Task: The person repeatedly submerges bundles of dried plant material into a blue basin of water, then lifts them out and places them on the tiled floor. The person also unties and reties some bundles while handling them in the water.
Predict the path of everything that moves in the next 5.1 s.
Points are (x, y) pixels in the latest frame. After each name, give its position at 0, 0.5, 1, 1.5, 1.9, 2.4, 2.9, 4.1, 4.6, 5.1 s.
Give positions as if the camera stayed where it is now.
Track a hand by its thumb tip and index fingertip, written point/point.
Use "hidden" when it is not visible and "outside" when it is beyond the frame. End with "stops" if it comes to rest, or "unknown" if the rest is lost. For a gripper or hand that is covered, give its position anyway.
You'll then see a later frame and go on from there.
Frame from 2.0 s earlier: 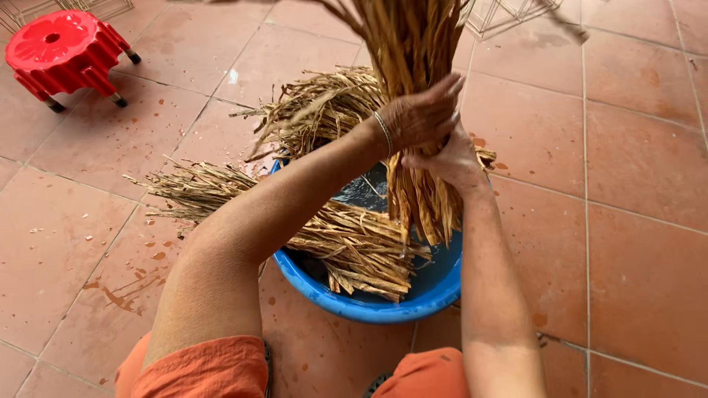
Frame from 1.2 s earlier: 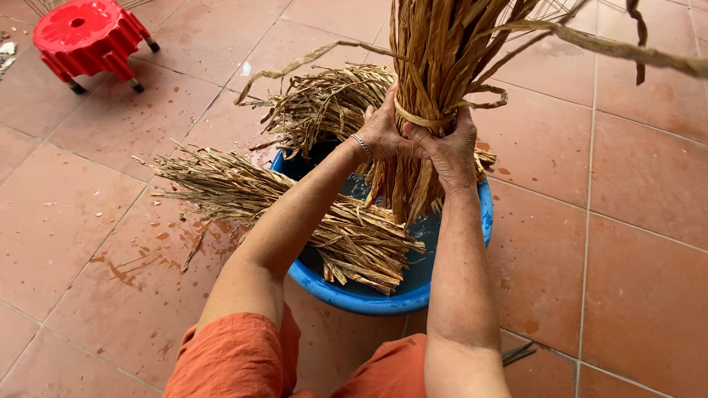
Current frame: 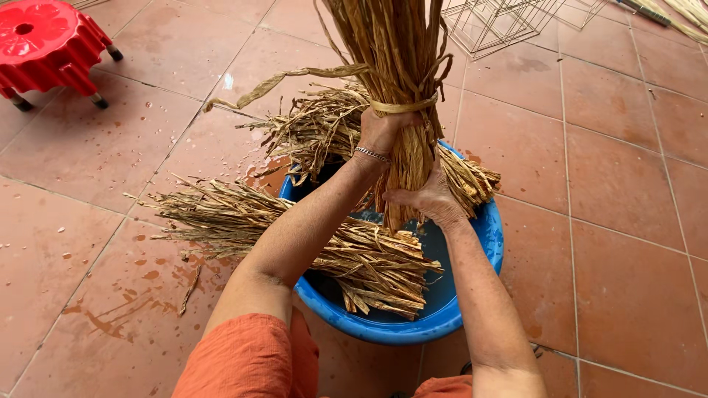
tied bundle of dried plant stalks: (400, 88) (403, 91) (404, 96) (360, 112) (264, 79) (44, 175) (120, 235) (98, 237) stops
tied bundle of dried plant stalks: (448, 166) (448, 166) (448, 166) (448, 166) (448, 166) (448, 166) (448, 166) (430, 74) (320, 14) hidden
left hand: (416, 117)/(411, 103) (417, 119)/(414, 104) (417, 118)/(416, 108) (393, 126)/(386, 131) (307, 124)/(304, 103) (67, 195)/(67, 190) (153, 264)/(115, 272) (402, 212)/(392, 197) (402, 142)/(399, 141) (431, 187)/(432, 173)
right hand: (388, 193)/(420, 143) (386, 182)/(409, 154) (385, 182)/(408, 155) (384, 195)/(404, 169) (338, 186)/(347, 138) (397, 185)/(397, 181) (440, 204)/(441, 198) (445, 195)/(459, 168) (413, 204)/(433, 166) (458, 172)/(449, 152)

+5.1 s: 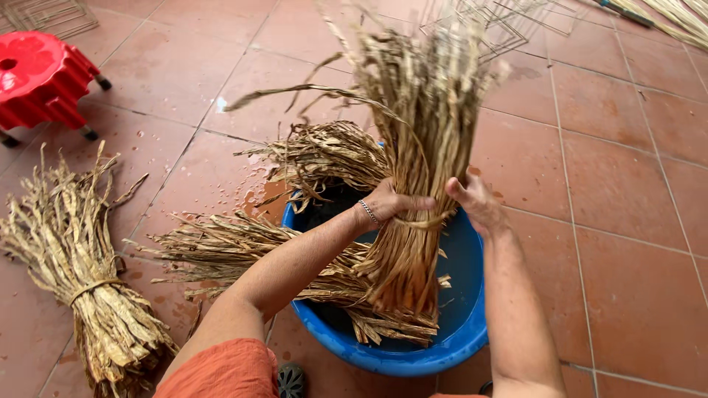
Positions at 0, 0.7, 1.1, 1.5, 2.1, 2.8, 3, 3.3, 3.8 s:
tied bundle of dried plant stalks: (420, 182) (462, 185) (453, 196) (410, 216) (410, 226) (413, 226) (410, 222) stops
left hand: (428, 201)/(428, 186) (423, 208)/(422, 192) (407, 229)/(396, 219) (382, 230)/(384, 223) (397, 220)/(398, 223) (403, 234)/(403, 241) (389, 214)/(391, 222) (404, 212)/(406, 213) (401, 219)/(404, 200)
right hand: (455, 187)/(444, 164) (463, 187)/(459, 162) (466, 185)/(444, 175) (428, 188)/(436, 189) (430, 220)/(430, 228) (435, 206)/(437, 211) (437, 204)/(437, 206) (412, 213)/(413, 207) (413, 209)/(419, 206)

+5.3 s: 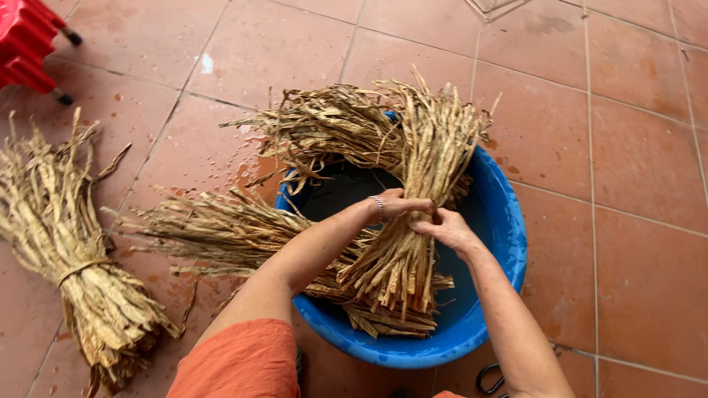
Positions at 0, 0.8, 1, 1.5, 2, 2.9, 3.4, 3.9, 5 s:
tied bundle of dried plant stalks: (420, 193) (124, 99) outside (79, 277) (81, 266) (42, 255) stops
tied bundle of dried plant stalks: (352, 133) (352, 133) (352, 133) (352, 133) (352, 133) (363, 135) (352, 145) (340, 167) (348, 155)
left hand: (430, 202)/(420, 199) (170, 177)/(116, 84) (4, 229)/outside (107, 308)/(72, 294) (93, 309)/(73, 311) (360, 160)/(380, 133) (363, 155)/(384, 125) (375, 174)/(371, 165) (351, 173)/(365, 124)
right hand: (416, 224)/(421, 215) (403, 189)/(402, 167) (412, 181)/(411, 170) (408, 198)/(409, 188) (406, 209)/(405, 198) (430, 203)/(447, 172) (435, 216)/(438, 214) (468, 196)/(466, 197) (423, 197)/(434, 165)

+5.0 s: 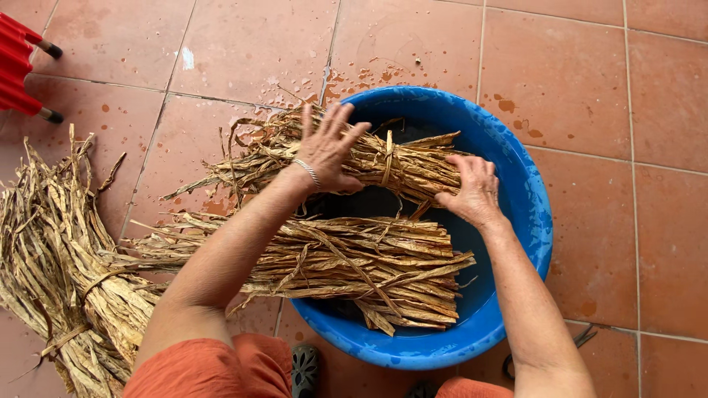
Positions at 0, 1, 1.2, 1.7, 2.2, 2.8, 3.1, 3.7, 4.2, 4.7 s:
tied bundle of dried plant stalks: (348, 160) (345, 165) (344, 166) (348, 166) (343, 166) (341, 167) (341, 166) (335, 165) stops
left hand: (353, 185)/(363, 127) (389, 158)/(378, 156) (387, 174)/(375, 165) (383, 173)/(384, 171) (395, 148)/(381, 151) (384, 142)/(379, 143) (385, 145)/(380, 148) (378, 140)/(376, 128) (378, 141)/(377, 127) (382, 134)/(377, 122)
right hand: (438, 200)/(449, 163) (396, 183)/(401, 180) (390, 185)/(398, 179) (387, 177)/(390, 172) (390, 175)/(393, 169) (396, 174)/(397, 171) (393, 176)/(403, 175) (376, 185)/(381, 191) (373, 186)/(379, 195) (382, 196)/(389, 201)

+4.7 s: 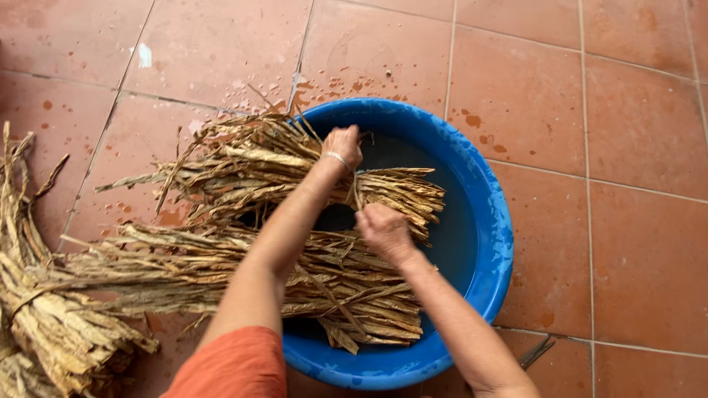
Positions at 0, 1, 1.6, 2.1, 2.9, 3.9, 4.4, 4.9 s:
tied bundle of dried plant stalks: (312, 175) (332, 191) (354, 206) (363, 200) (354, 187) (393, 153) (326, 205) (337, 197)
left hand: (360, 148)/(356, 136) (336, 196)/(333, 186) (292, 217)/(318, 168) (309, 197)/(313, 187) (308, 168)/(301, 143) (390, 274)/(372, 222) (350, 192)/(339, 175) (326, 164)/(321, 162)
right hand: (360, 213)/(367, 218) (416, 203)/(409, 189) (441, 225)/(454, 202) (441, 218)/(438, 195) (425, 255)/(440, 195) (416, 207)/(453, 162) (338, 277)/(354, 224) (342, 286)/(360, 220)

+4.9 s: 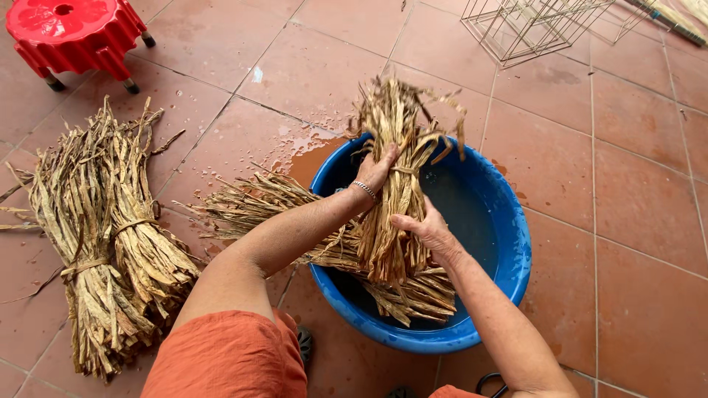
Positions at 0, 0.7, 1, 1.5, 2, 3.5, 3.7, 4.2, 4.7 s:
tied bundle of dried plant stalks: (396, 171) (366, 196) (378, 183) (388, 161) (158, 102) (122, 208) stops
left hand: (395, 144)/(382, 156) (355, 141)/(337, 151) (351, 150)/(332, 159) (392, 208)/(390, 186) (157, 147)/(138, 117) (328, 269)/(335, 209) (329, 257)/(326, 217) (361, 241)/(346, 219) (319, 288)/(347, 225)
right hand: (396, 220)/(409, 191) (366, 249)/(383, 207) (379, 228)/(394, 198) (410, 173)/(393, 168) (385, 165)/(378, 169) (378, 210)/(388, 208) (345, 255)/(350, 217) (361, 301)/(374, 239) (385, 281)/(379, 227)

